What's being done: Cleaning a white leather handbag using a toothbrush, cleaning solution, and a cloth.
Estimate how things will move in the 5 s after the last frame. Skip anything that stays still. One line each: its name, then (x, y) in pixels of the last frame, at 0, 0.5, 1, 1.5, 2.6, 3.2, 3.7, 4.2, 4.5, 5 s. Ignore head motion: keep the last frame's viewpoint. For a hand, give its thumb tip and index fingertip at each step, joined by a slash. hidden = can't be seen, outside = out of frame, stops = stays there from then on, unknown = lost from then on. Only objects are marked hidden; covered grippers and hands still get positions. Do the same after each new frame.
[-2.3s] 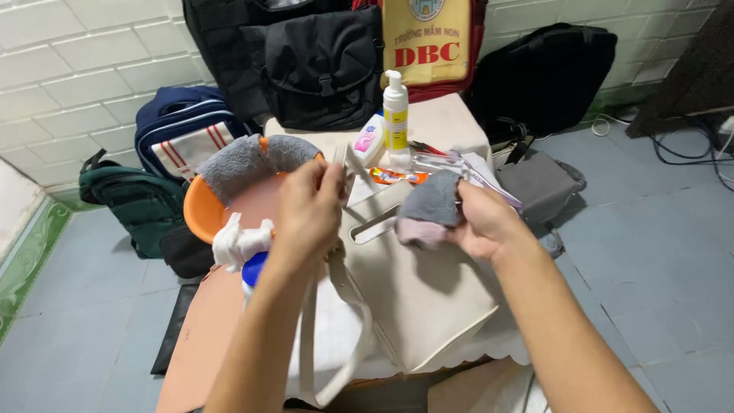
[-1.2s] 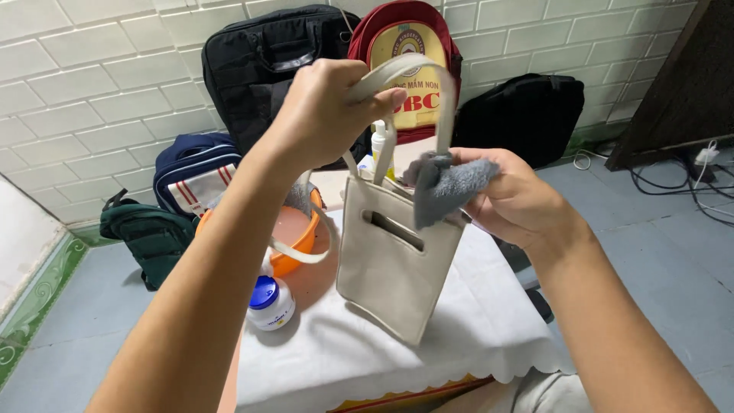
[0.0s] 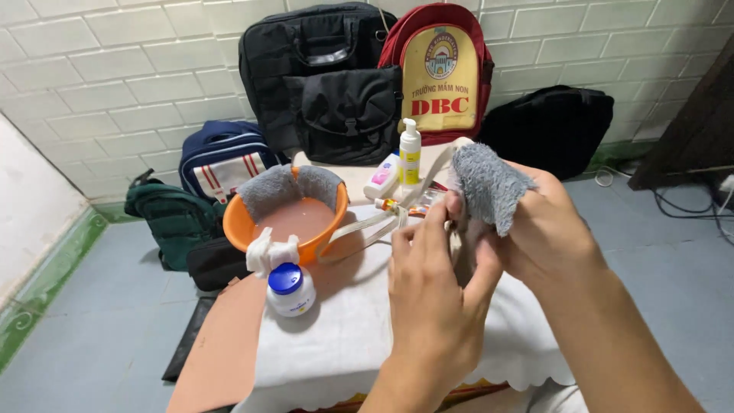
white leather handbag: (461, 255) (394, 341) (436, 312) (442, 290) (407, 287) (416, 273) (453, 275) (424, 276) (415, 312) (340, 252)
grey and pink cloth: (487, 184) (492, 106) outside outside (383, 206) (396, 63) (406, 68) (420, 74) (431, 79) (415, 199)
left hand: (490, 248)/(461, 201) (469, 278)/(460, 243) (461, 336)/(458, 294) (430, 247)/(441, 247) (377, 240)/(392, 238) (394, 256)/(403, 251) (443, 270)/(448, 262) (407, 223)/(408, 235) (385, 237)/(387, 203) (421, 291)/(391, 266)
right hand: (479, 171)/(461, 173) (477, 96)/(467, 90) outside outside (385, 198)/(367, 156) (405, 54)/(391, 47) unknown

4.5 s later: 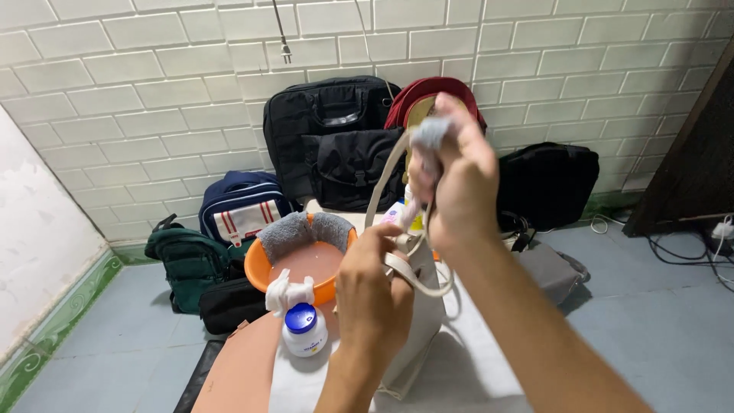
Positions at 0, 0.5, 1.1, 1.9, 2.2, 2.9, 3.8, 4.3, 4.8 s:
white leather handbag: (420, 321) (357, 279) (349, 303) (387, 328) (410, 344) (414, 339) (407, 345) (408, 339) (402, 337)
grey and pink cloth: (429, 143) (420, 234) (490, 247) (429, 268) (433, 231) (416, 235) (415, 234) (392, 267) (392, 269)
left hand: (396, 261)/(397, 234) (427, 316)/(401, 293) (443, 297)/(440, 278) (414, 321)/(419, 328) (428, 393)/outside (430, 331)/(397, 315) outside (366, 311)/(392, 318) (415, 371)/(435, 396)
right hand: (439, 140)/(440, 94) (429, 227)/(422, 193) (496, 237)/(482, 210) (433, 262)/(421, 236) (435, 231)/(432, 214) (424, 235)/(419, 208) (414, 231)/(420, 230) (396, 266)/(390, 224) (392, 262)/(382, 258)

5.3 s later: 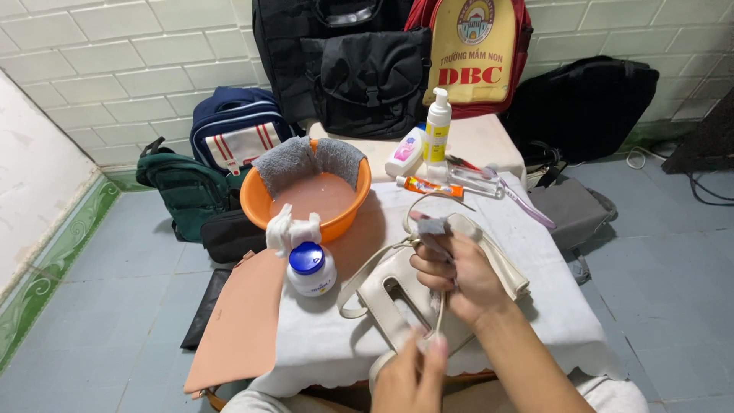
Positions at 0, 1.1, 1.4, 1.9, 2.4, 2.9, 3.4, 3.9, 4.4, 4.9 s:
white leather handbag: (436, 293) (434, 269) (436, 269) (450, 271) (451, 269) (455, 272) (444, 281) (472, 273) (487, 296) (496, 295)
grey and pink cloth: (434, 233) (456, 297) (462, 306) (403, 306) (356, 293) (365, 279) (465, 234) (450, 265) (487, 334) (604, 300)
left hand: (436, 344)/(431, 342) (419, 277)/(446, 297) (412, 287)/(435, 317) (428, 332)/(440, 351) (419, 398)/outside (344, 365)/(365, 400) (384, 363)/(398, 375) (418, 348)/(384, 335) (407, 360)/(400, 345) (446, 309)/(440, 312)
right hand: (435, 229)/(418, 226) (437, 258)/(428, 278) (468, 271)/(462, 277) (414, 283)/(427, 304) (364, 275)/(366, 289) (378, 267)/(379, 288) (485, 251)/(457, 222) (448, 306)/(445, 277) (526, 319)/(502, 303) (563, 297)/(595, 293)

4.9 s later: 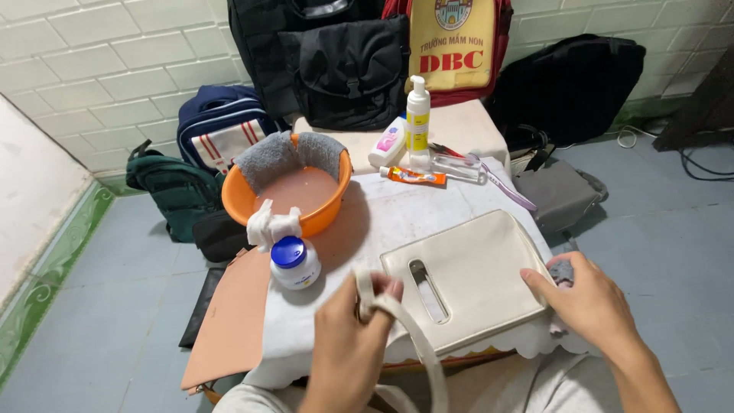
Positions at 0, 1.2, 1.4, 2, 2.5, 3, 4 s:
white leather handbag: (468, 281) (533, 232) (502, 245) (442, 270) stops
grey and pink cloth: (561, 278) (535, 358) (517, 355) (525, 348) (330, 191) (291, 199) (269, 178)
left hand: (399, 294)/(396, 297) (451, 143)/(462, 128) (398, 229)/(397, 198) (372, 240)/(361, 206) (397, 286)/(388, 260) (392, 287)/(382, 259) (396, 290)/(389, 261)
right hand: (522, 277)/(554, 272) (547, 317)/(554, 301) (528, 310)/(529, 303) (496, 330)/(481, 297) (333, 193)/(323, 170) (287, 186)/(283, 169) (255, 160)/(255, 170)

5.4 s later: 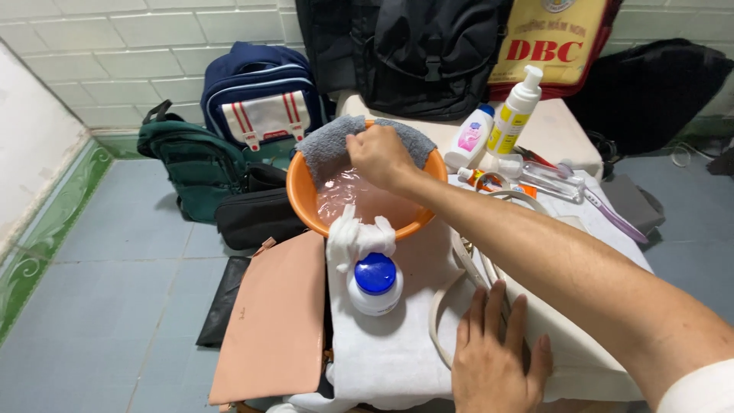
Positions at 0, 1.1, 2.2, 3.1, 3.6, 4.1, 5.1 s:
grey and pink cloth: (358, 155) (379, 148) (376, 166) (421, 156) (414, 144) (403, 103) (375, 122)
left hand: (548, 344)/(523, 300) (548, 344)/(524, 302) (540, 340)/(529, 305) (405, 165)/(405, 136) (362, 119)/(374, 146) (376, 79)/(403, 99) (322, 88)/(316, 90)
right hand: (351, 138)/(366, 168) (351, 126)/(349, 134) (360, 152)/(377, 170) (410, 100)/(395, 130) (447, 135)/(454, 127) (387, 104)/(404, 114) (375, 104)/(363, 94)

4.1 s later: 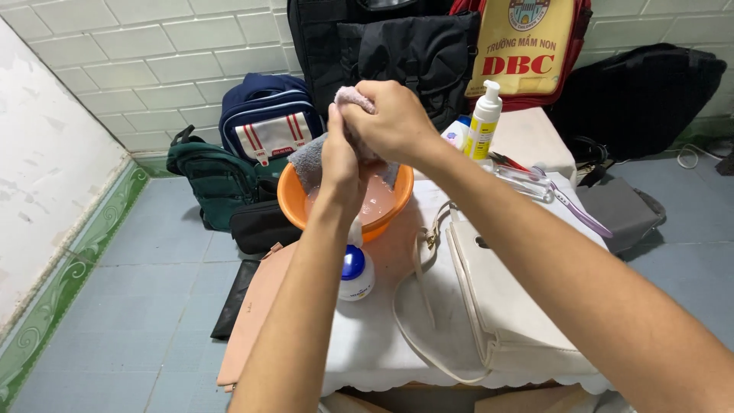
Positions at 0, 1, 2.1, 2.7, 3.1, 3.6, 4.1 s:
grey and pink cloth: (356, 115) (340, 133) (346, 126) (341, 124) (326, 124) (356, 147) (378, 155)
left hand: (331, 97)/(364, 112) (293, 107)/(296, 108) (376, 156)/(327, 123) (369, 148)/(342, 124) (325, 139)/(308, 126) (332, 144)/(331, 153) (341, 187)/(337, 159)
right hand: (335, 116)/(353, 123) (334, 117)/(326, 109) (327, 121)/(327, 149) (333, 118)/(328, 144) (318, 109)/(303, 111) (376, 125)/(366, 123) (377, 140)/(361, 126)

